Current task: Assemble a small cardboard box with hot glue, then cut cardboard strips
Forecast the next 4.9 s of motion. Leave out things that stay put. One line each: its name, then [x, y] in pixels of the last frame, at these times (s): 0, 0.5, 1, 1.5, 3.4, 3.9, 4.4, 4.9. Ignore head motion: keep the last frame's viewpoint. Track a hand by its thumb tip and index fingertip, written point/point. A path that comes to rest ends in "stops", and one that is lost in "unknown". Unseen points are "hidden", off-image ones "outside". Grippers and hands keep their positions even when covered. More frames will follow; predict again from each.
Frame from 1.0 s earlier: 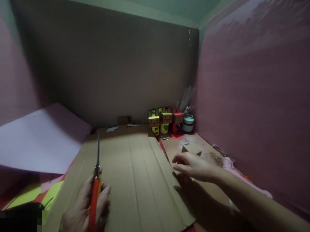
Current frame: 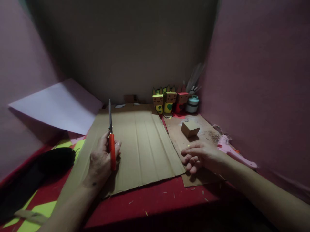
red and yellow scissors: [111, 134] [113, 134] [112, 134] [112, 133] hidden hidden [147, 218] [147, 216]
large cardboard sheet: [130, 146] [130, 146] [130, 146] [130, 146] [126, 139] [126, 139] [124, 140] [126, 137]
right hand: [183, 152]/[183, 153] [187, 157]/[183, 163] [186, 155]/[184, 161] [184, 155]/[185, 160] [167, 163]/[165, 157] [167, 161]/[165, 159] [163, 162]/[159, 160] [162, 157]/[153, 161]

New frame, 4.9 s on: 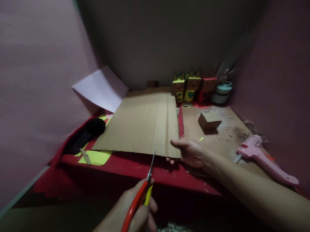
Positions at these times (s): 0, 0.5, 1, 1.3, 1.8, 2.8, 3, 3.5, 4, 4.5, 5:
red and yellow scissors: [148, 181] [150, 179] [150, 175] [149, 176] [148, 175] [147, 174] [148, 174] [151, 171] [155, 173] [157, 163] [159, 155]
large cardboard sheet: [144, 120] [143, 121] [144, 121] [143, 121] [142, 122] [143, 120] [143, 122] [143, 122] [143, 111] [138, 88] [139, 82]
left hand: [152, 201]/[157, 189] [155, 179]/[156, 197] [157, 188]/[158, 200] [152, 187]/[153, 182] unknown
right hand: [169, 142]/[160, 143] [169, 142]/[161, 144] [169, 141]/[161, 144] [168, 141]/[160, 143] [160, 142]/[159, 140] [161, 143]/[160, 138] [162, 139]/[162, 137] [162, 138]/[162, 135] [163, 132]/[163, 128] [168, 122]/[168, 116] [172, 116]/[170, 108]

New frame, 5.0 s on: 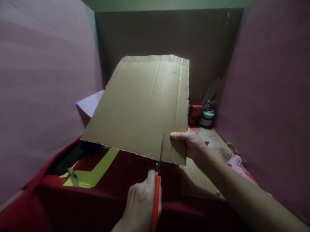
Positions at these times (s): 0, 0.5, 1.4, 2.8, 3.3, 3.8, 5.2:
red and yellow scissors: [158, 174] [157, 177] [153, 188] [158, 168] [157, 170] [157, 169] [154, 170]
large cardboard sheet: [143, 106] [144, 105] [150, 102] [151, 110] [149, 113] [149, 114] [144, 122]
left hand: [157, 179]/[158, 187] [155, 172]/[161, 188] [153, 174]/[157, 203] [162, 181]/[156, 162] [159, 173]/[155, 164] [158, 179]/[151, 159] [157, 181]/[151, 159]
right hand: [171, 137]/[168, 129] [170, 138]/[169, 131] [167, 141]/[167, 131] [169, 141]/[168, 133] [168, 143]/[168, 135] [168, 144]/[168, 136] [163, 134]/[166, 130]

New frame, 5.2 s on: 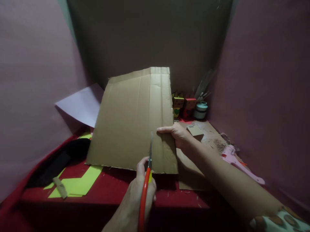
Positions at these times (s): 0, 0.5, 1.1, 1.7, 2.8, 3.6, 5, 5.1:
red and yellow scissors: [149, 169] [148, 168] [151, 164] [150, 161] [142, 167] [146, 176] [151, 155] [152, 154]
large cardboard sheet: [135, 121] [137, 120] [141, 118] [138, 119] [138, 121] stops
left hand: [153, 181]/[146, 158] [156, 181]/[144, 156] [153, 187]/[150, 154] [154, 172]/[148, 150] [149, 187]/[140, 155] [153, 194]/[148, 169] [157, 175]/[153, 150] [156, 175]/[151, 149]
right hand: [157, 132]/[159, 127] [158, 130]/[160, 126] [161, 129]/[163, 124] [158, 134]/[161, 127] [159, 135]/[160, 130] [159, 135]/[161, 130] [159, 136]/[161, 133] [159, 136]/[161, 133]

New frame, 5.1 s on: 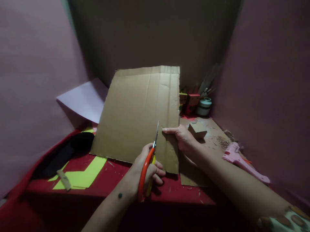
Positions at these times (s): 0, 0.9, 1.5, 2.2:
large cardboard sheet: [139, 117] [142, 115] [143, 118] [147, 116]
left hand: [158, 170]/[153, 144] [160, 162]/[153, 140] [157, 160]/[153, 140] [151, 146]/[153, 145]
right hand: [162, 131]/[163, 128] [163, 130]/[164, 127] [162, 129]/[164, 127] [166, 119]/[168, 120]

